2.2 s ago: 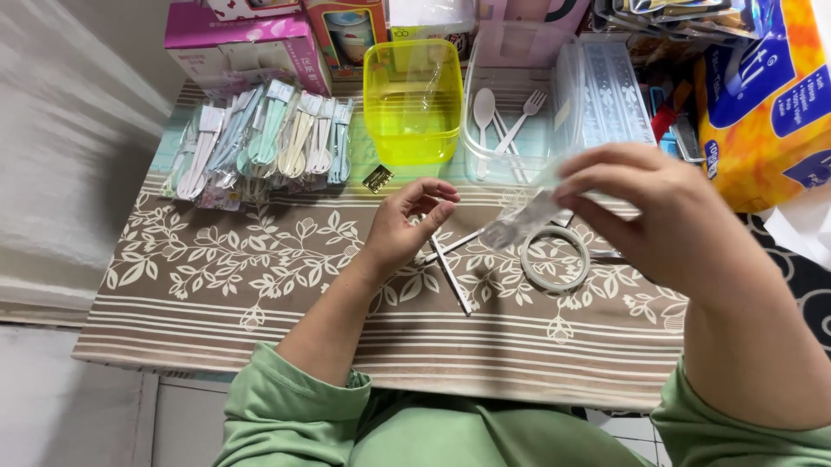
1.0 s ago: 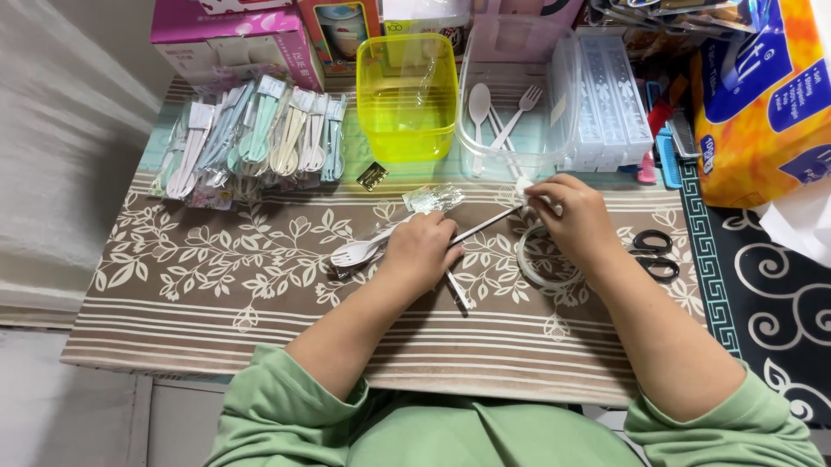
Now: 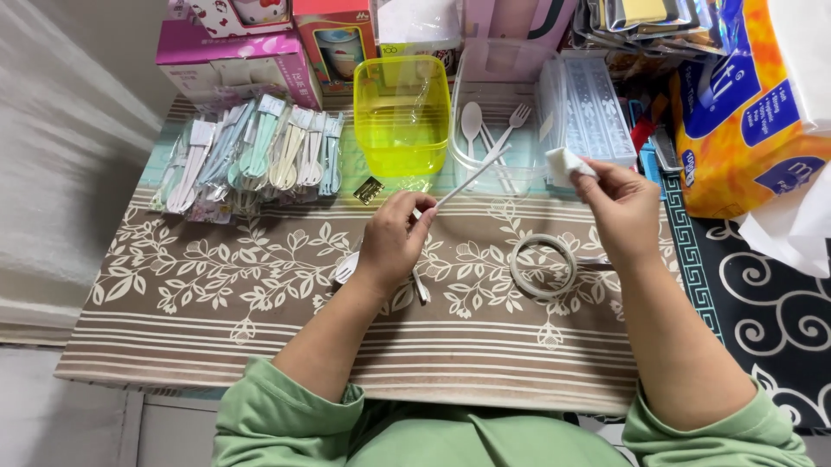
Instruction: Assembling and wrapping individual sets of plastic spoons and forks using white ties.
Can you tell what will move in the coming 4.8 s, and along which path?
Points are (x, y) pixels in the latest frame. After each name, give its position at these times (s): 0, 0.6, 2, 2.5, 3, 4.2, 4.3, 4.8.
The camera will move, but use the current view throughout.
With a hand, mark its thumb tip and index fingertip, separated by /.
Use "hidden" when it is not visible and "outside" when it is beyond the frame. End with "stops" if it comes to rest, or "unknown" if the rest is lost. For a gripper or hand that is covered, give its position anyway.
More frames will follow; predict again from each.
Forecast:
white plastic chopstick: (465, 183) (489, 231) (456, 201) (515, 215) (526, 209) (430, 219) (452, 241) (509, 238)
folded white tissue: (566, 165) (508, 211) (520, 193) (565, 182) (579, 172) (531, 210) stops
left hand: (436, 211)/(434, 206) (475, 241)/(471, 217) (442, 206)/(438, 198) (478, 256)/(486, 237) (484, 260)/(485, 249) (406, 190)/(408, 193) (442, 212)/(438, 210) (452, 225)/(444, 210)
right hand: (572, 174)/(572, 158) (503, 217)/(506, 215) (519, 197)/(515, 203) (553, 178)/(550, 192) (570, 171)/(562, 187) (538, 224)/(548, 210) (535, 222)/(543, 196) (539, 220)/(530, 216)

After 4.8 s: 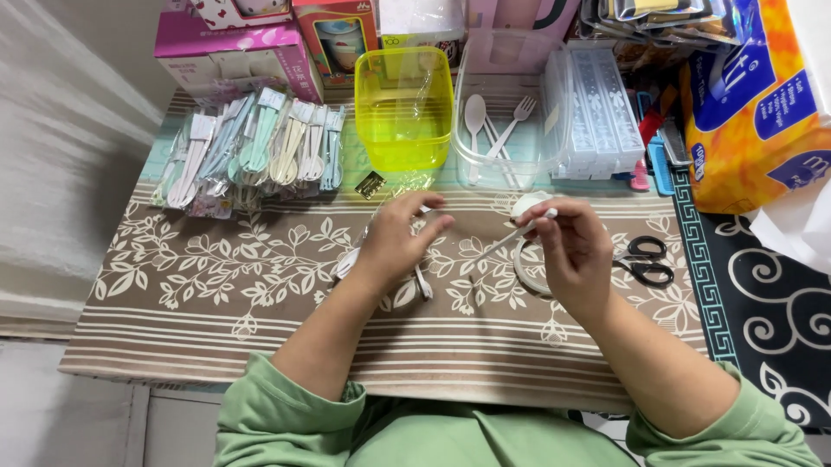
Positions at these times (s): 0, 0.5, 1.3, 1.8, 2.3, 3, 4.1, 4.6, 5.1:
clear sleeve with white spoon and fork: (348, 261) (390, 245) (431, 241) (430, 242) (415, 252) (406, 253) (394, 256) (413, 260) (425, 259)
white plastic chopstick: (513, 235) (539, 202) (579, 179) (562, 180) (475, 219) (457, 231) (430, 249) (435, 255) (436, 253)
white plastic chopstick: (422, 282) (422, 282) (422, 282) (422, 282) (422, 282) (422, 282) (409, 255) (413, 237) (408, 178)
left hand: (455, 221)/(446, 206) (408, 214)/(411, 207) (436, 224)/(442, 223) (440, 233)/(439, 221) (444, 225)/(444, 218) (445, 229)/(447, 223) (400, 217)/(403, 212) (403, 235)/(401, 233) (392, 191)/(389, 190)
right hand: (543, 217)/(535, 212) (575, 186)/(569, 183) (661, 160)/(647, 161) (642, 160)/(629, 157) (534, 192)/(532, 191) (506, 209)/(506, 217) (483, 232)/(479, 229) (491, 250)/(489, 245) (539, 207)/(537, 202)

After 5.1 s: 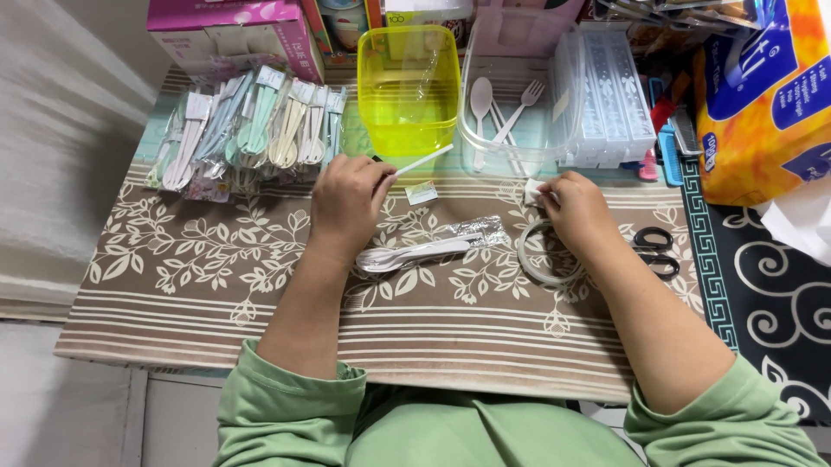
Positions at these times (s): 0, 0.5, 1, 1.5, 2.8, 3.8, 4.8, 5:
clear sleeve with white spoon and fork: (426, 249) (426, 249) (426, 249) (426, 249) (426, 249) (464, 245) (459, 227) (464, 225)
white plastic chopstick: (439, 243) hidden hidden hidden hidden hidden (472, 203) (474, 205)
white plastic chopstick: (413, 165) (462, 218) (467, 174) (529, 189) (433, 196) (507, 228) (637, 160) (632, 166)
folded white tissue: (535, 191) (473, 223) (531, 177) (563, 165) (475, 252) (516, 199) stops
left hand: (395, 177)/(392, 176) (457, 217)/(453, 216) (438, 190)/(443, 185) (468, 218)/(469, 221) (449, 197)/(433, 191) (481, 232)/(474, 228) (460, 235)/(457, 216) (461, 235)/(458, 217)
right hand: (544, 197)/(542, 192) (481, 223)/(473, 212) (538, 176)/(531, 168) (584, 158)/(580, 170) (477, 237)/(468, 230) (538, 186)/(521, 195) (701, 163)/(675, 157) (697, 160)/(671, 158)

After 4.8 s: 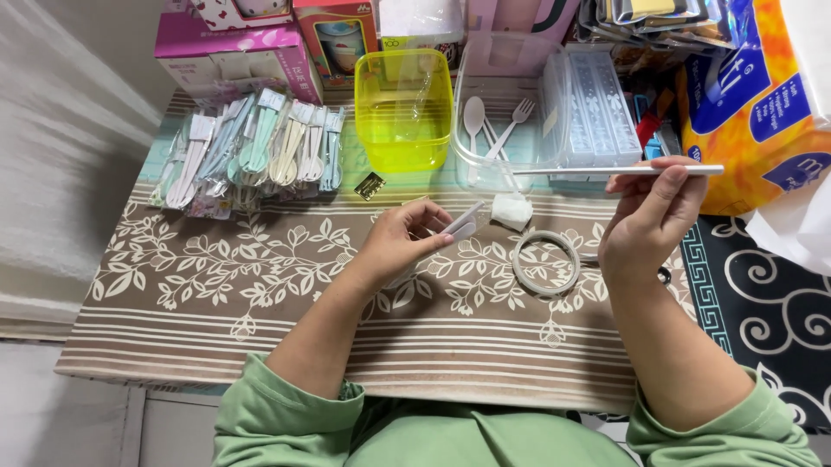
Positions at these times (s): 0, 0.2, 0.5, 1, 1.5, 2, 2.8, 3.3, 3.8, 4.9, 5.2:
clear sleeve with white spoon and fork: (449, 233) (453, 232) (456, 233) (450, 239) (444, 240) (442, 241) (442, 243) (450, 232) (460, 231) (442, 263) (438, 268)
white plastic chopstick: (466, 214) (467, 216) (469, 218) (470, 218) (462, 221) (460, 221) (461, 219) (440, 215) (458, 205) hidden hidden
white plastic chopstick: (618, 170) (614, 176) (604, 179) (529, 201) (527, 205) (528, 206) (484, 228) (472, 208) (484, 195) hidden hidden
left hand: (455, 244)/(452, 227) (455, 245)/(452, 227) (456, 247)/(455, 230) (461, 246)/(460, 221) (457, 255)/(461, 230) (457, 244)/(461, 226) (462, 243)/(461, 222) (459, 237)/(449, 198) (467, 230)/(463, 200) (389, 185)/(388, 178) (384, 203)/(383, 195)
right hand: (680, 171)/(656, 166) (676, 169)/(652, 167) (661, 168)/(639, 168) (578, 176)/(558, 183) (570, 180)/(556, 178) (563, 185)/(566, 173) (497, 224)/(498, 213) (458, 261)/(465, 252) (472, 244)/(470, 237) (486, 236)/(489, 235) (488, 247)/(496, 226)

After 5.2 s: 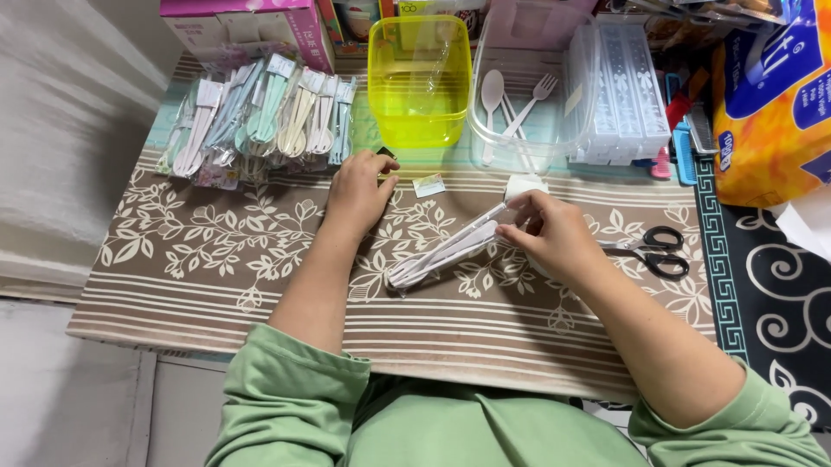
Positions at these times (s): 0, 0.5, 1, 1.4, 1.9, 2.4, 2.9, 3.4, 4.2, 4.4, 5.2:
clear sleeve with white spoon and fork: (449, 250) (450, 248) (451, 247) (452, 248) (473, 241) (480, 237) (478, 221) (477, 219) stops
small white paper label: (428, 185) (434, 189) (430, 190) (428, 183) (501, 214) (534, 188) (558, 184) (533, 194) (509, 202) (511, 202) (504, 206)
left hand: (396, 180)/(395, 172) (425, 200)/(421, 189) (424, 203)/(422, 183) (421, 185)/(418, 183) (479, 222)/(482, 217) (474, 246)/(463, 237) (473, 226)/(473, 206) stops
right hand: (502, 230)/(511, 209) (505, 228)/(508, 196) (504, 230)/(507, 203) (502, 229)/(504, 203) (513, 215)/(509, 206) (544, 190)/(542, 170) (565, 174)/(550, 163) (544, 189)/(543, 175) (521, 201)/(522, 188) (524, 198)/(524, 181) (521, 208)/(534, 170)

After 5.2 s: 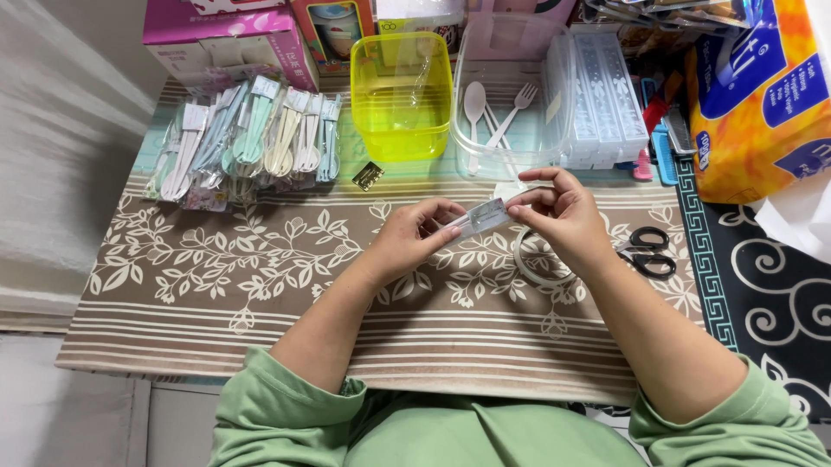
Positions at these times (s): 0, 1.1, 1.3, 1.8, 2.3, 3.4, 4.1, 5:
clear sleeve with white spoon and fork: (460, 226) (458, 229) (457, 231) (456, 237) (449, 241) (370, 250) stops
small white paper label: (487, 215) (480, 221) (470, 229) (456, 238) (451, 240) hidden hidden hidden
roll of white tape: (547, 256) (547, 256) (547, 256) (547, 256) (546, 256) (486, 246) (496, 231) (490, 243)
left hand: (461, 232)/(463, 213) (461, 249)/(463, 207) (462, 250)/(465, 209) (449, 244)/(453, 226) (439, 243)/(442, 227) (470, 234)/(475, 236) (478, 253)/(481, 248) (479, 256)/(480, 252)
right hand: (506, 215)/(517, 177) (498, 222)/(508, 179) (494, 230)/(499, 188) (530, 189)/(527, 184) (525, 209)/(521, 207) (503, 248)/(496, 229) (528, 220)/(508, 218) (520, 244)/(505, 251)

